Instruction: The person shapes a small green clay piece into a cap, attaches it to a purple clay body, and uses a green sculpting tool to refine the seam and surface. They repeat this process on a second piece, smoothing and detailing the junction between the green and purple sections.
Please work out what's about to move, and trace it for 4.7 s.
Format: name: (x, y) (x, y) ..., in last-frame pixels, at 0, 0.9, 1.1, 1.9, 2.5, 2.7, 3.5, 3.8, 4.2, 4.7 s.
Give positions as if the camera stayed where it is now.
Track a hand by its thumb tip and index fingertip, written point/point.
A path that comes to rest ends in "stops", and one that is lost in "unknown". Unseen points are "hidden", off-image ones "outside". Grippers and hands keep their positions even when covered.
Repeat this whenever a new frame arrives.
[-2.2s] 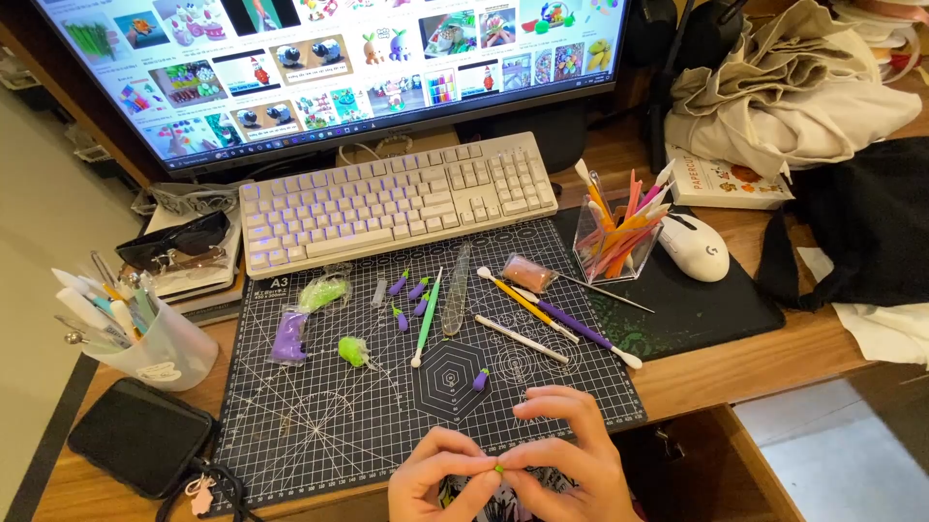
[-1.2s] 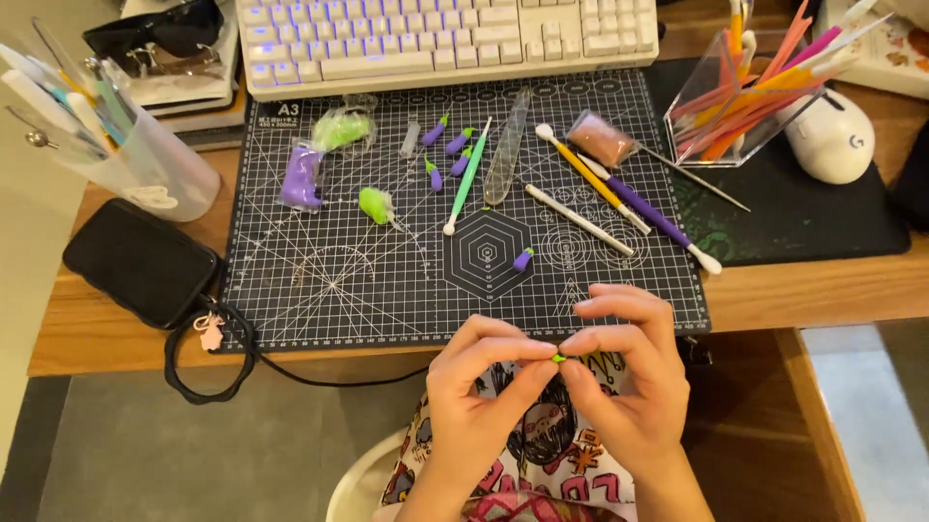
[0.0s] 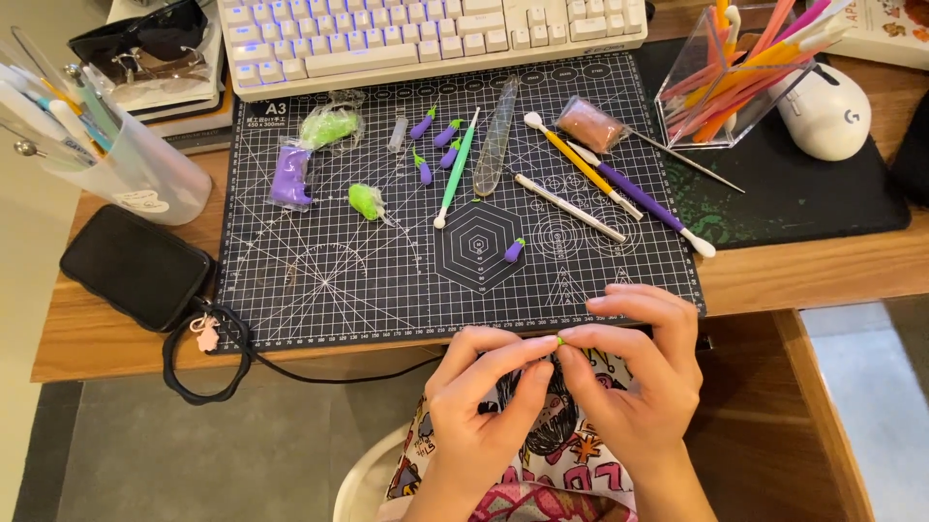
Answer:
small green clay cap: (560, 341) hidden hidden (551, 376) (546, 368) (542, 375) (554, 371) (545, 370) (549, 370) (533, 375)
left hand: (543, 362)/(549, 339) (545, 360)/(556, 353) (547, 366)/(549, 363) (536, 380)/(540, 374) (536, 375)/(535, 370) (532, 372)/(529, 368) (544, 374)/(540, 367) (532, 367)/(533, 365) (530, 370)/(538, 371) (524, 374)/(524, 379)
right hand: (565, 336)/(570, 334) (557, 361)/(557, 361) (560, 369)/(554, 366) (559, 376)/(566, 369) (551, 381)/(561, 364) (549, 384)/(557, 365) (558, 381)/(567, 367) (548, 379)/(562, 366) (559, 368)/(561, 365) (543, 375)/(550, 369)

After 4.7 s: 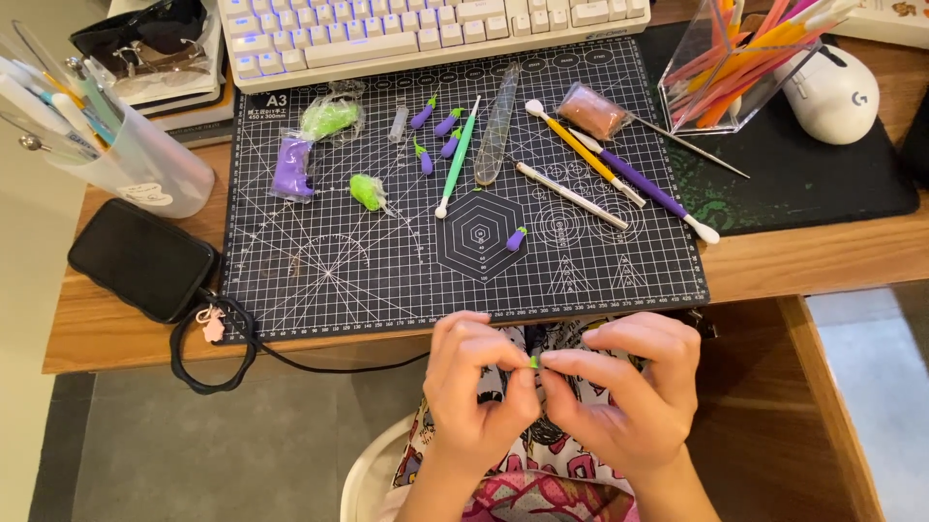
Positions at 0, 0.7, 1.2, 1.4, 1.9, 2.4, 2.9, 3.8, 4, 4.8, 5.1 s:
small green clay cap: (534, 362) (550, 353) (555, 357) stops
left hand: (524, 362)/(524, 367) (540, 358)/(542, 353) (545, 362)/(546, 360) (540, 363)/(544, 363) (546, 365)/(546, 360) (548, 363)/(548, 358) (545, 361)/(547, 359) (545, 368)/(543, 364) (542, 364)/(543, 362) (537, 363)/(540, 358) (544, 364)/(545, 354)
right hand: (543, 363)/(551, 357) (563, 352)/(569, 346) (562, 361)/(570, 351) (563, 369)/(569, 353) (566, 369)/(570, 356) (568, 363)/(573, 357) (567, 365)/(572, 352) (560, 370)/(569, 356) (556, 370)/(566, 356) (558, 369)/(569, 353) (564, 358)/(570, 352)

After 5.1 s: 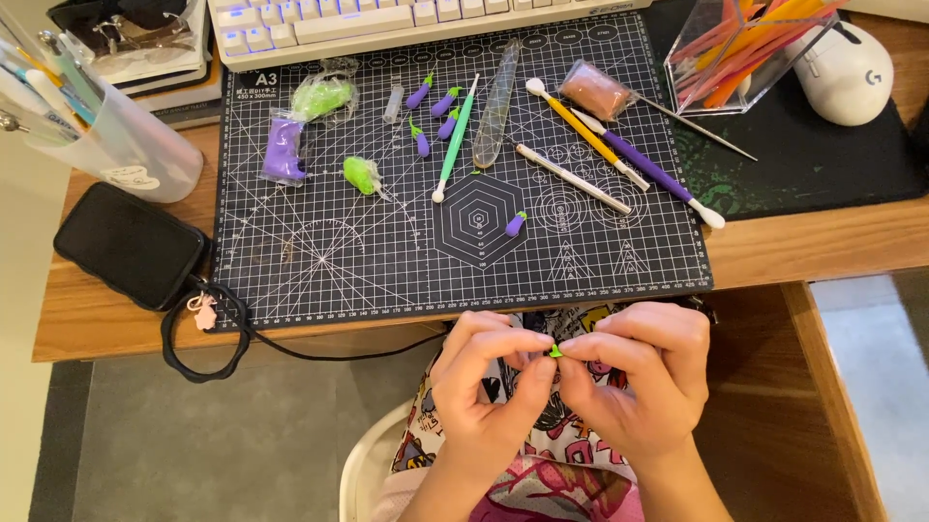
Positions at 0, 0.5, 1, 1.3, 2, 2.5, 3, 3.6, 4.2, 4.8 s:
small green clay cap: (556, 352) (554, 355) (556, 362) (556, 373) (554, 363) (554, 363) (572, 367) (576, 354) (604, 359) (583, 346)
left hand: (546, 355)/(547, 345) (544, 356)/(545, 353) (546, 357)/(554, 358) (551, 367)/(559, 369) (547, 355)/(555, 358) (546, 356)/(554, 358) (549, 356)/(561, 356) (558, 377)/(566, 350) (558, 381)/(567, 361) (555, 357)/(573, 346)
right hand: (566, 349)/(572, 343) (565, 355)/(570, 352) (588, 362)/(586, 354) (564, 372)/(573, 363) (564, 360)/(567, 355) (562, 354)/(566, 356) (588, 363)/(583, 356) (589, 349)/(586, 347) (606, 351)/(602, 358) (593, 342)/(583, 346)

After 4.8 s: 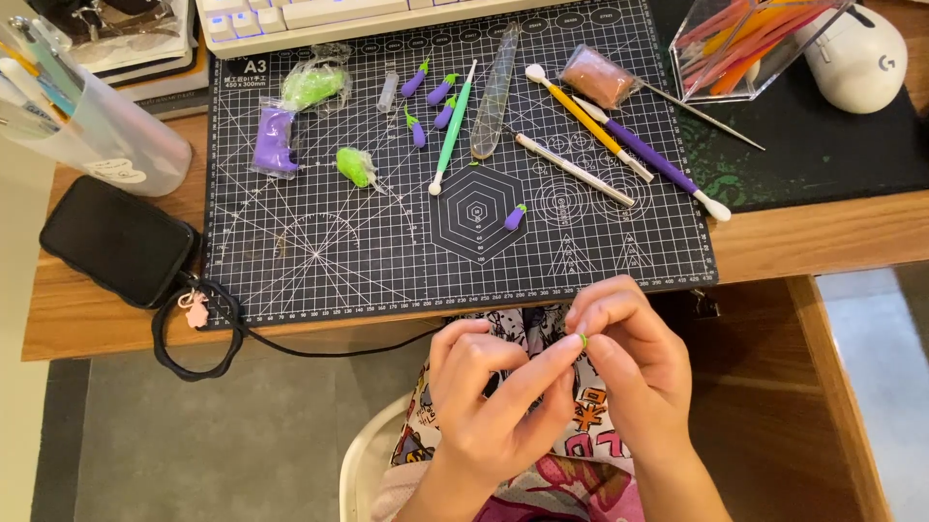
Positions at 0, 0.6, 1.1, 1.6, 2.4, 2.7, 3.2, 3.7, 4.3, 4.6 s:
small green clay cap: (584, 341) (542, 322) (556, 327) (550, 333) (537, 325) (534, 323) (544, 323) (555, 328) (541, 319) (548, 318)
left hand: (554, 352)/(573, 342) (537, 328)/(536, 324) (551, 333)/(549, 331) (540, 330)/(543, 329) (530, 323)/(534, 326) (527, 325)/(534, 323) (533, 325)/(539, 321) (544, 328)/(550, 329) (533, 321)/(542, 321) (537, 325)/(542, 322)
right hand: (594, 336)/(583, 341) (566, 322)/(554, 318) (566, 326)/(564, 328) (559, 329)/(558, 336) (561, 334)/(563, 324) (558, 337)/(558, 322) (564, 322)/(564, 313) (563, 328)/(561, 330) (545, 320)/(556, 322) (555, 313)/(563, 313)

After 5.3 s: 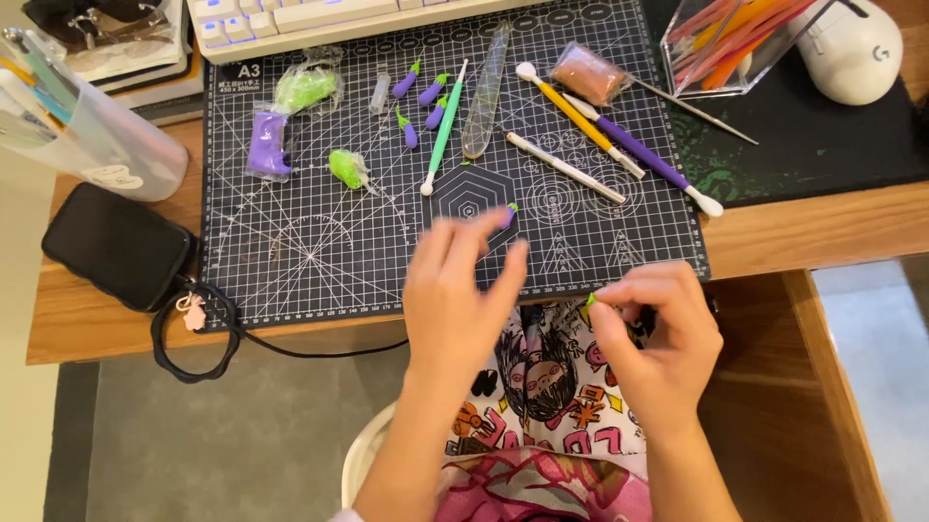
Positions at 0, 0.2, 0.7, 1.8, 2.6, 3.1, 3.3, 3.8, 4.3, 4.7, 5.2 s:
small green clay cap: (592, 299) (592, 289) (565, 326) (558, 335) (540, 325) (544, 322) (552, 329) (564, 340) stops
purple clay eggplant body: (507, 219) (504, 214) (532, 333) (534, 342) (540, 338) (541, 335) (547, 342) (556, 353) stops
left hand: (521, 244)/(509, 216) (512, 216)/(497, 203) (545, 338)/(540, 314) (546, 343)/(547, 323) (533, 345)/(538, 319) (537, 341)/(541, 310) (543, 346)/(535, 322) (553, 358)/(534, 339) (566, 364)/(536, 341) (567, 363)/(533, 342) (557, 366)/(527, 339)
right hand: (600, 299)/(603, 304) (598, 292)/(603, 293) (579, 320)/(578, 325) (567, 329)/(568, 328) (558, 339)/(560, 331) (586, 333)/(587, 316) (575, 334)/(555, 314) (587, 347)/(551, 329) (575, 349)/(555, 340) (588, 354)/(563, 333) (575, 348)/(559, 335)

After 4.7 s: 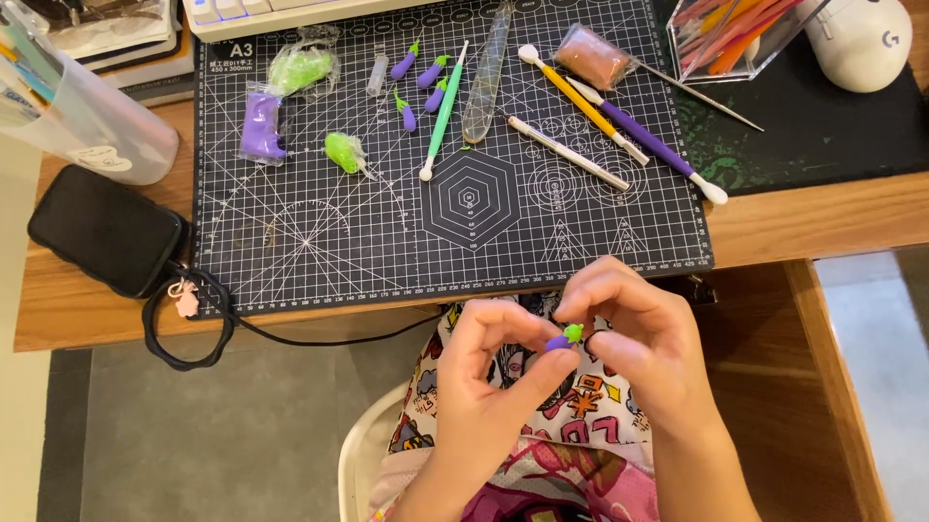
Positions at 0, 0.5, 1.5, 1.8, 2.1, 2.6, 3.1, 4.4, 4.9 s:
small green clay cap: (573, 332) (575, 334) (562, 326) (560, 329) (564, 327) (547, 310) (510, 306) (395, 341) (467, 346)
purple clay eggplant body: (557, 344) (563, 344) (549, 339) (549, 340) (552, 340) (540, 318) (521, 324) (413, 357) (482, 363)
green sculpting tool: (446, 112) (446, 112) (446, 112) (446, 112) (446, 112) (446, 112) (446, 112) (531, 71) (650, 389)
left hand: (574, 353)/(539, 332) (564, 356)/(533, 328) (559, 349)/(554, 320) (558, 353)/(555, 321) (559, 352)/(559, 321) (544, 332)/(549, 288) (511, 316)/(526, 298) (400, 359)/(411, 333) (469, 356)/(480, 339)
right hand: (595, 344)/(569, 322) (582, 338)/(565, 325) (570, 329)/(577, 330) (575, 332)/(577, 329) (576, 330)/(583, 334) (664, 261)/(656, 281) (634, 128)/(636, 116) (507, 71)/(500, 93) (657, 387)/(631, 352)

